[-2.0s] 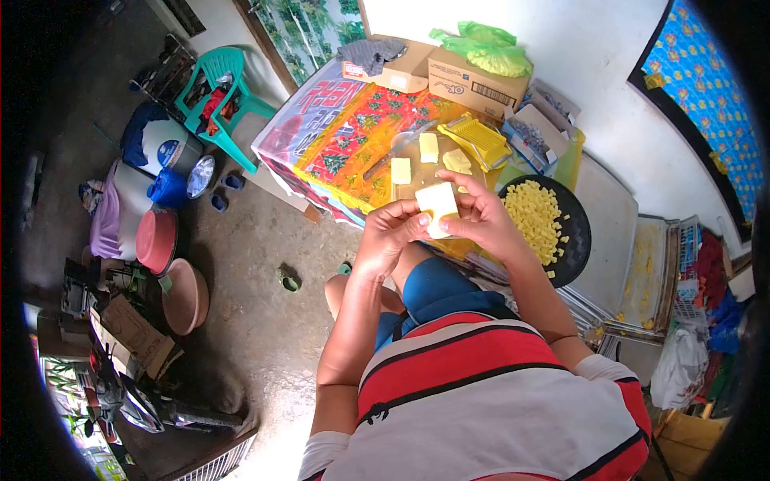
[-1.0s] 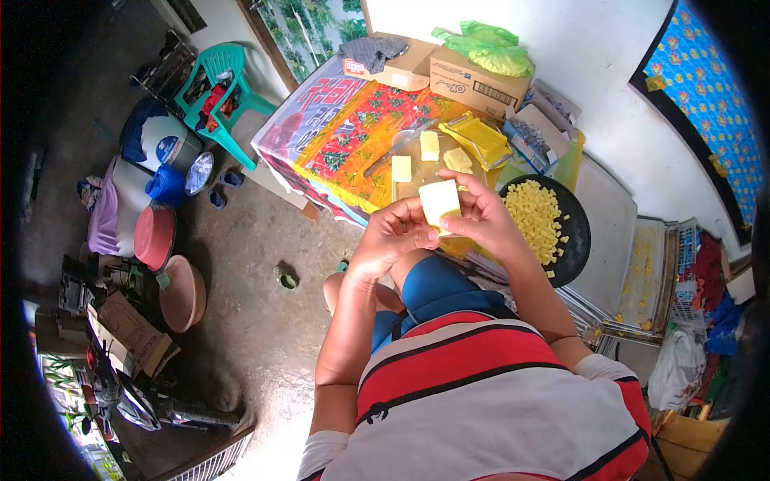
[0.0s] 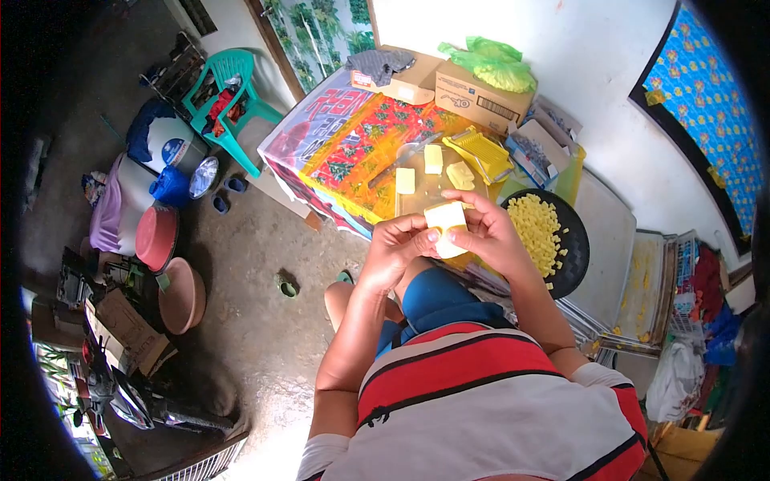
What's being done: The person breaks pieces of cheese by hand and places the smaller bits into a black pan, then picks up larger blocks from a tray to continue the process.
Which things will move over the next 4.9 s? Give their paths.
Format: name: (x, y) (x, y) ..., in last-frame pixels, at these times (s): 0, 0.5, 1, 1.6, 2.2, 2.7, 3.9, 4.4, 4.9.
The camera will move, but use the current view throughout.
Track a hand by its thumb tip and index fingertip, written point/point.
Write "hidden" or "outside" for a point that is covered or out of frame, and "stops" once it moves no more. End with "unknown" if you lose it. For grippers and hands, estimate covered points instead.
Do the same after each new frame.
pale yellow cheese block: (448, 226) (448, 218) (455, 213) (442, 221) (448, 223) (447, 223) (450, 227) (447, 230) (440, 213)
thin yellow cheese slice: hidden hidden hidden hidden hidden hidden hidden (432, 239) (410, 236)
left hand: (434, 232)/(440, 223) (440, 245)/(444, 218) (430, 223)/(438, 212) (426, 228)/(434, 217) (436, 247)/(440, 222) (436, 250)/(438, 223) (435, 234)/(441, 222) (420, 221)/(435, 222) (410, 233)/(416, 225)
right hand: (452, 238)/(447, 193) (453, 242)/(450, 186) (457, 237)/(459, 184) (466, 221)/(469, 175) (454, 239)/(458, 180) (453, 241)/(452, 185) (458, 255)/(450, 191) (457, 256)/(444, 197) (440, 227)/(445, 196)

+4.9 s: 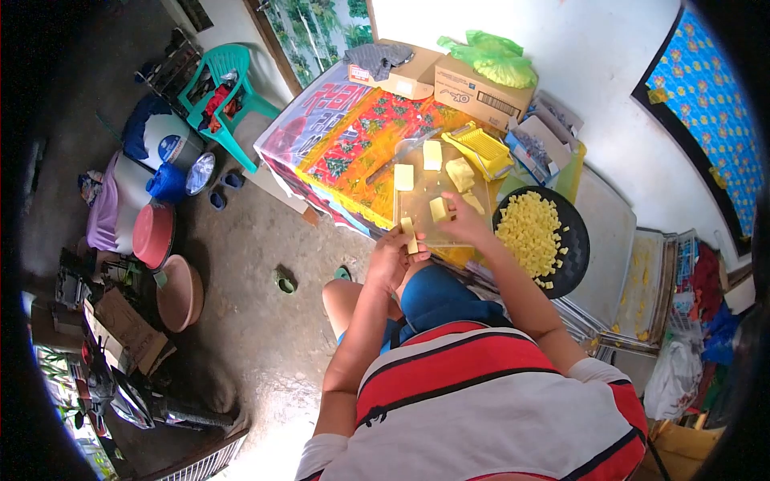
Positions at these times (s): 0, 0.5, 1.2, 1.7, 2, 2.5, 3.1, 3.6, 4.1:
thin yellow cheese slice: (409, 234) (413, 219) (455, 206) (460, 217) (464, 218) (467, 221) (454, 238) (468, 231) (457, 232)
left hand: (409, 232)/(415, 223) (414, 231)/(411, 216) (440, 229)/(437, 211) (435, 233)/(439, 222) (429, 229)/(442, 220) (434, 228)/(438, 216) (448, 235)/(448, 218) (451, 234)/(451, 234) (440, 233)/(444, 243)
right hand: (439, 225)/(445, 193) (433, 211)/(438, 184) (467, 205)/(462, 185) (458, 226)/(453, 205) (461, 221)/(455, 205) (463, 221)/(457, 218) (457, 226)/(448, 230) (455, 238)/(456, 225) (456, 238)/(453, 228)

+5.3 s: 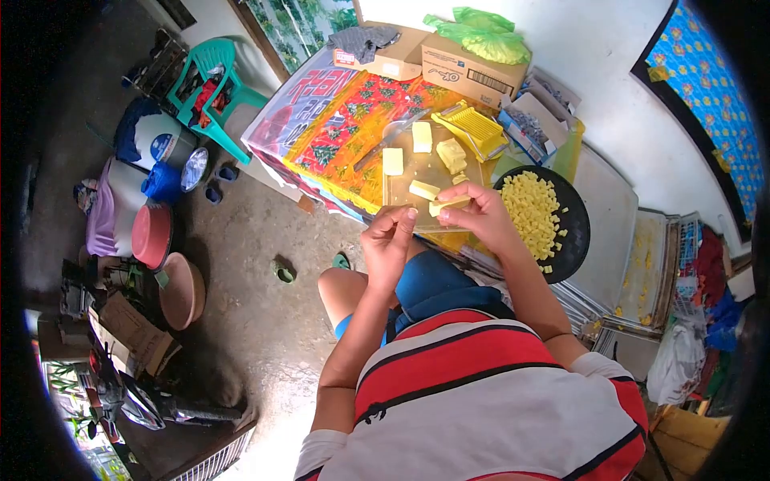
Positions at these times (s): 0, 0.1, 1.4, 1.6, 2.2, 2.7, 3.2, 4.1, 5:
thin yellow cheese slice: (449, 206) (448, 206) (450, 218) (447, 219) (442, 223) (443, 229) (445, 224) hidden hidden
left hand: (412, 215)/(414, 213) (416, 215)/(416, 210) (413, 224)/(418, 222) (421, 228)/(422, 223) (423, 228)/(423, 221) (428, 236)/(429, 225) (427, 231)/(429, 223) (407, 225)/(411, 227) (405, 224)/(408, 224)
right hand: (444, 214)/(441, 200) (444, 216)/(441, 199) (442, 229)/(439, 211) (431, 237)/(431, 220) (437, 230)/(436, 221) (440, 238)/(441, 232) (441, 234)/(435, 219) (453, 210)/(455, 204) (451, 216)/(450, 200)

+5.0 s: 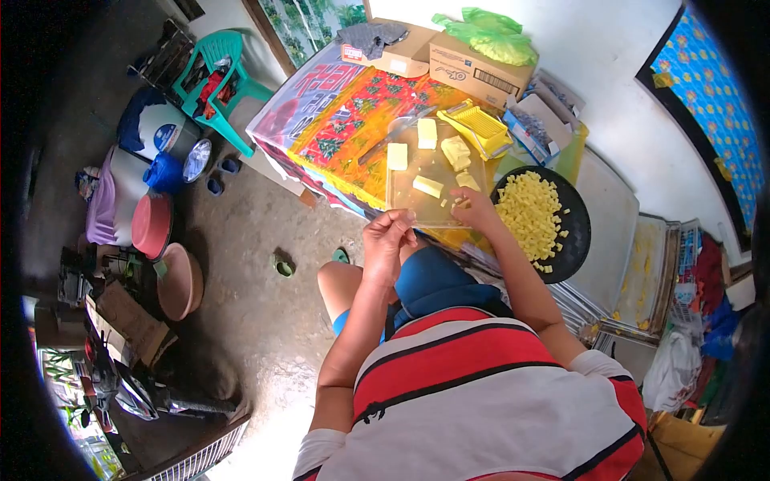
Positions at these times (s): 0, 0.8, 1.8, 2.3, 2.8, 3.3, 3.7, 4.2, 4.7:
left hand: (409, 216)/(412, 216) (428, 220)/(427, 211) (422, 213)/(426, 216) (425, 217)/(427, 212) (426, 219)/(425, 209) (428, 225)/(429, 216) (431, 228)/(432, 219) stops
right hand: (453, 212)/(453, 197) (445, 226)/(444, 208) (434, 220)/(434, 205) (440, 212)/(433, 213) (438, 216)/(436, 214) (440, 222)/(443, 217) (442, 230)/(447, 224) (441, 230)/(443, 225) (443, 222)/(434, 208)

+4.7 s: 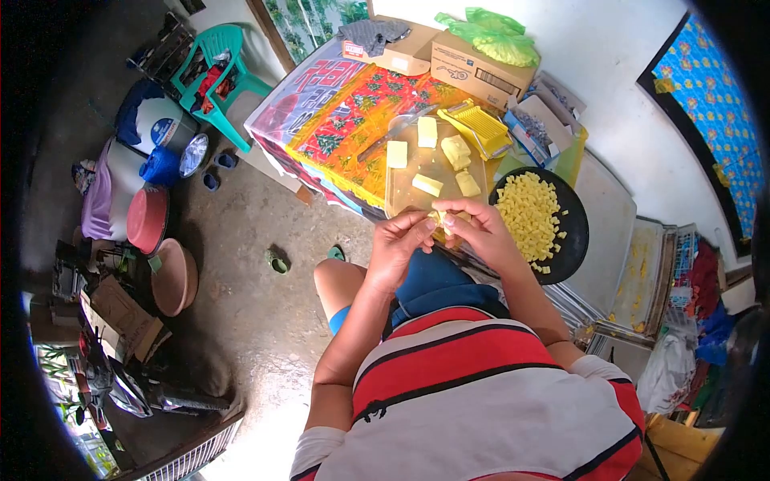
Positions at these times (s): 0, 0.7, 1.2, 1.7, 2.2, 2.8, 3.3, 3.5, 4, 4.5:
thin yellow cheese slice: (445, 219) (512, 215) (548, 213) (499, 232) (517, 219) (535, 207) (497, 219) (508, 215) (494, 220) (493, 227)
left hand: (431, 224)/(437, 221) (446, 219)/(450, 223) (473, 218)/(476, 223) (479, 223)/(483, 224) (484, 223)/(488, 223) (474, 222)/(476, 218) (477, 216)/(478, 210) (471, 213)/(478, 209) (481, 224)/(483, 220) (477, 228)/(481, 229)
right hand: (445, 221)/(436, 207) (543, 206)/(544, 201) (531, 213)/(530, 195) (489, 237)/(484, 216) (551, 218)/(557, 205) (536, 208)/(532, 198) (494, 229)/(490, 211) (499, 224)/(498, 208) (491, 230)/(491, 212) (486, 238)/(483, 218)

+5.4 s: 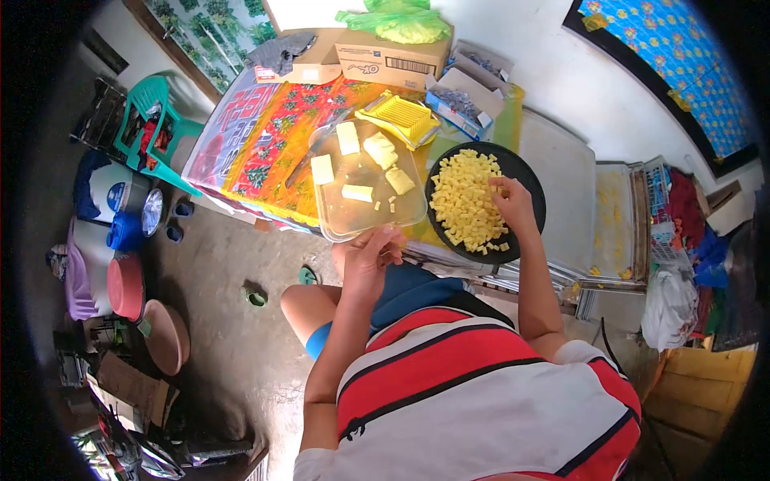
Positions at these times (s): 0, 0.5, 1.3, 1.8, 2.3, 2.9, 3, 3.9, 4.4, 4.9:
thin yellow cheese slice: (462, 200) (481, 189) (382, 228) (384, 227) (377, 235) (378, 235) (376, 236) (408, 209) hidden hidden
left hand: (385, 228)/(395, 233) (391, 231)/(398, 234) (369, 237)/(368, 227) (361, 235)/(369, 231) (368, 239)/(372, 232) (370, 242)/(372, 233) (369, 242)/(371, 233) (362, 245)/(371, 244) (371, 241)/(377, 244) (369, 241)/(378, 245)
right hand: (495, 195)/(494, 181) (482, 188)/(475, 179) (385, 239)/(375, 221) (377, 241)/(374, 223) (383, 235)/(376, 229) (382, 239)/(375, 229) (380, 241)/(375, 231) (413, 214)/(406, 205) (492, 197)/(499, 190) (489, 187)/(492, 181)

